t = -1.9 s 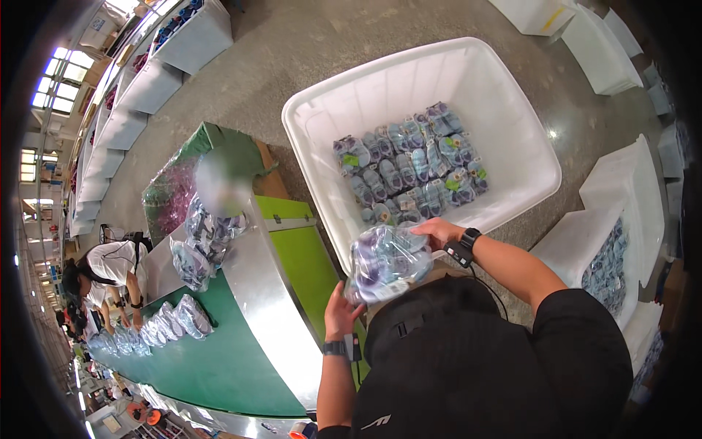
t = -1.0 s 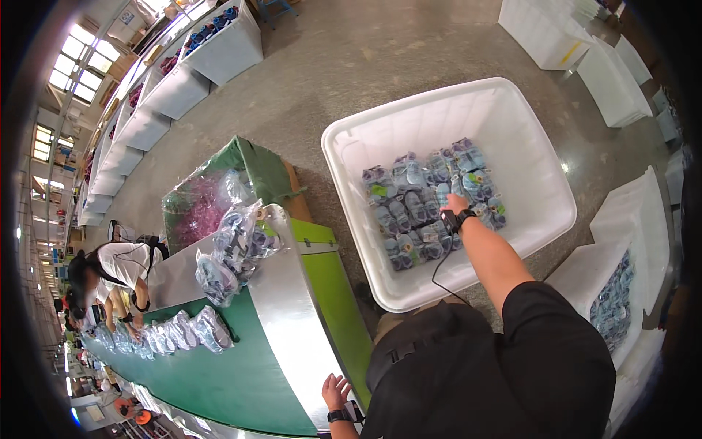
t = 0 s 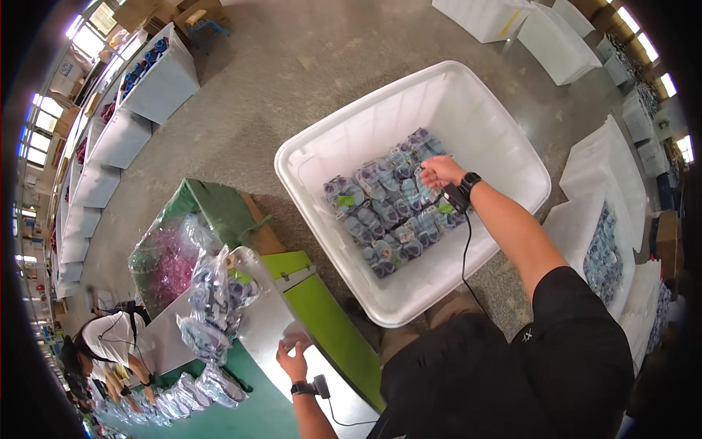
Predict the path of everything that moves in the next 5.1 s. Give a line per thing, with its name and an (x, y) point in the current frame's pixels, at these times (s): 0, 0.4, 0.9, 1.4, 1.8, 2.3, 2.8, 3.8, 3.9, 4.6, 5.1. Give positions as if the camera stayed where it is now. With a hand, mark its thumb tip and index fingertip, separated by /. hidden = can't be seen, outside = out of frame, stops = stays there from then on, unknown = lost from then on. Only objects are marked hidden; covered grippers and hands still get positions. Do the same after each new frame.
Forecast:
bagged pair of blue-purple shoes: (222, 386) (222, 386) (222, 386) (222, 386) (222, 386) (234, 383) (273, 399) (327, 345) (333, 342) (427, 262) (399, 171)
left hand: (298, 345)/(279, 342) (302, 355)/(273, 354) (297, 365)/(272, 373) (304, 358)/(274, 348) (313, 352)/(294, 343) (240, 384)/(233, 392) (294, 393)/(274, 404) (308, 380)/(310, 357) (312, 378)/(314, 353) (382, 309)/(373, 304) (377, 391)/(372, 388)
right hand: (423, 162)/(423, 168) (400, 185)/(403, 192) (380, 182)/(383, 185) (394, 211)/(400, 206) (420, 227)/(423, 234) (429, 248)/(431, 248) (404, 267)/(408, 267) (400, 283)/(396, 279) (399, 280)/(394, 278) (452, 254)/(442, 241) (427, 171)/(428, 172)

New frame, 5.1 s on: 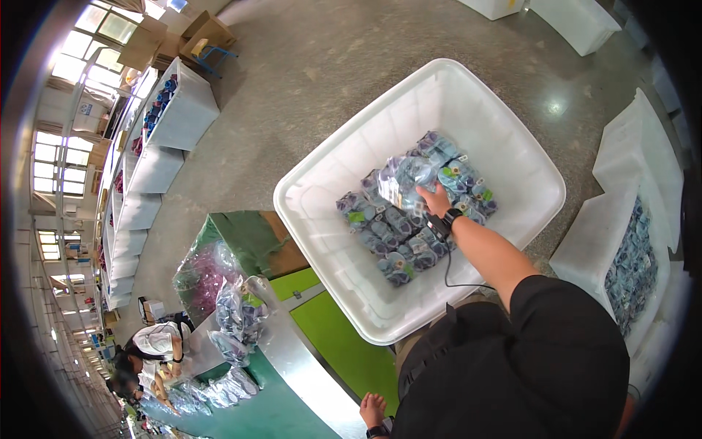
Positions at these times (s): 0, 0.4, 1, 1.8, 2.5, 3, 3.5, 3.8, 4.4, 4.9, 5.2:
bagged pair of blue-purple shoes: (406, 182) (413, 167) stops
bagged pair of blue-purple shoes: (241, 383) (241, 383) (241, 383) (257, 364) (310, 379) (314, 373) (367, 346) (390, 321) (451, 203) (438, 149) (438, 149)
left hand: (369, 394)/(368, 390) (371, 392)/(369, 388) (334, 378)/(333, 373) (256, 371)/(243, 376) (301, 400)/(298, 398) (288, 395)/(295, 385) (315, 367)/(326, 342) (343, 327)/(348, 311) (362, 384)/(360, 381) (360, 381)/(358, 377) (351, 378)/(350, 373)
right hand: (422, 189)/(427, 187) (432, 215)/(433, 219) (461, 247)/(462, 250) (463, 282)/(467, 280) (431, 297)/(435, 294) (401, 302)/(404, 298) (353, 325)/(359, 326) (391, 313)/(391, 303) (460, 203)/(468, 197) (461, 193)/(474, 189) (470, 230)/(474, 227)

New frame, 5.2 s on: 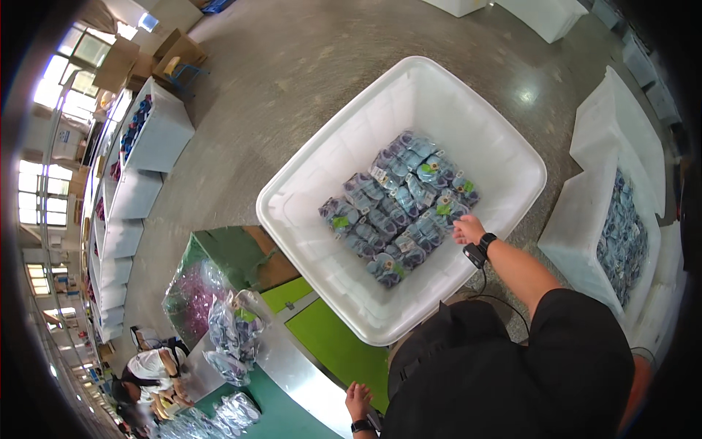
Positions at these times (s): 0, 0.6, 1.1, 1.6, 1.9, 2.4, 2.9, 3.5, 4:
bagged pair of blue-purple shoes: (239, 410) (239, 410) hidden hidden hidden hidden (347, 341) (396, 306) (438, 223)
left hand: (357, 386)/(355, 382) (286, 398)/(281, 399) (236, 353)/(228, 346) (260, 319)/(250, 306) (261, 323)/(250, 310) (257, 367)/(246, 355) (304, 351)/(327, 339) (347, 312)/(364, 309) (351, 378)/(353, 377)
right hand: (452, 221)/(456, 218) (451, 262)/(452, 259) (441, 306)/(451, 293) (437, 309)/(441, 312) (434, 304)/(441, 295) (422, 300)/(426, 290) (368, 291)/(368, 291) (402, 273)/(402, 277) (452, 216)/(454, 214)

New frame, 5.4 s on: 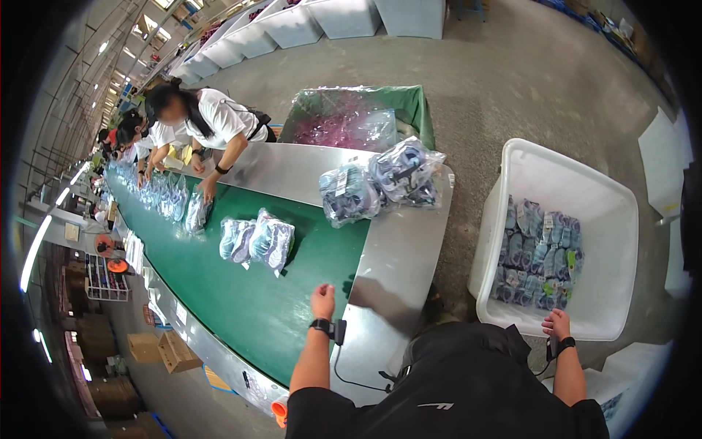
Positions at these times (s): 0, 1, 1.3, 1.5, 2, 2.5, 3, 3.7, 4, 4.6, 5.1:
bagged pair of blue-purple shoes: (272, 241) (303, 263) (314, 268) (317, 272) (468, 296) (551, 303) (590, 266) hidden hidden hidden hidden
bagged pair of blue-purple shoes: (237, 240) (237, 240) (237, 240) (237, 240) (237, 240) (237, 240) (237, 240) (237, 240) (237, 240) (275, 245) (308, 272)
left hand: (332, 285)/(327, 285) (308, 284)/(313, 278) (300, 281)/(316, 272) (298, 285)/(309, 274) (402, 280)/(425, 283) (463, 279)/(461, 279) (414, 323)/(409, 323) (389, 317)/(383, 312) (343, 296)/(336, 293) (289, 258)/(269, 252) (311, 284)/(307, 283)
right hand: (552, 313)/(552, 311) (537, 315)/(538, 311) (536, 310)/(536, 306) (532, 306)/(532, 302) (519, 264)/(506, 264) (540, 295)/(532, 297) (579, 282)/(577, 288) (558, 301)/(556, 304) (556, 300)/(554, 305) (552, 293)/(550, 295) (543, 284)/(545, 281)

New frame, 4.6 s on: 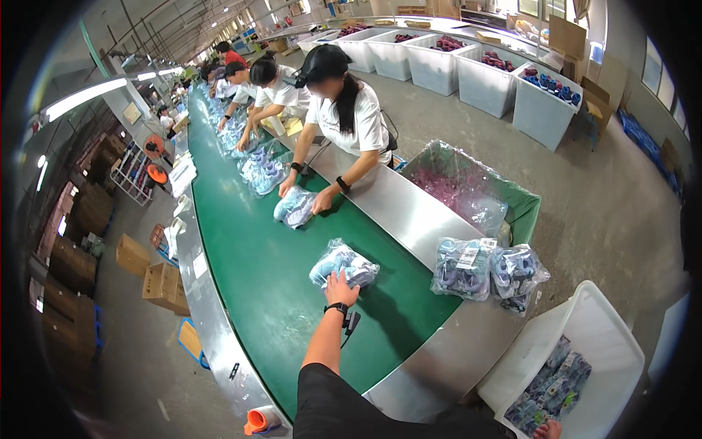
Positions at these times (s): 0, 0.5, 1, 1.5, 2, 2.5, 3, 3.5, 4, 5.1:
bagged pair of blue-purple shoes: (344, 267) (360, 309) (364, 319) (428, 347) (435, 392) (464, 400) (522, 378) (522, 378) hidden hidden
left hand: (358, 289)/(341, 272) (374, 327)/(363, 321) (353, 322)/(363, 318) (424, 342)/(448, 345) (508, 387)/(506, 395) (484, 397)/(478, 393) (444, 356)/(441, 336) (451, 364)/(449, 339) (451, 359)/(446, 336) unknown
right hand: (550, 419)/(546, 420) (549, 410)/(550, 408) (544, 404)/(545, 401) (550, 382)/(547, 376) (547, 378)/(532, 384) (552, 410)/(543, 415) (551, 407)/(546, 409) outside outside outside

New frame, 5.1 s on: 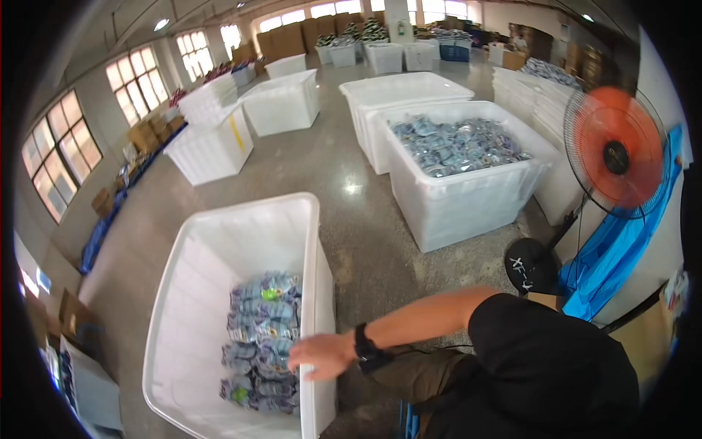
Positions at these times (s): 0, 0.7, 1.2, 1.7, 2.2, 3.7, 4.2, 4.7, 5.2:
right hand: (314, 382)/(298, 371) (319, 357)/(300, 338) (318, 356)/(302, 336) (318, 358)/(302, 335) (343, 370)/(331, 346) (299, 437)/(288, 436) outside outside outside

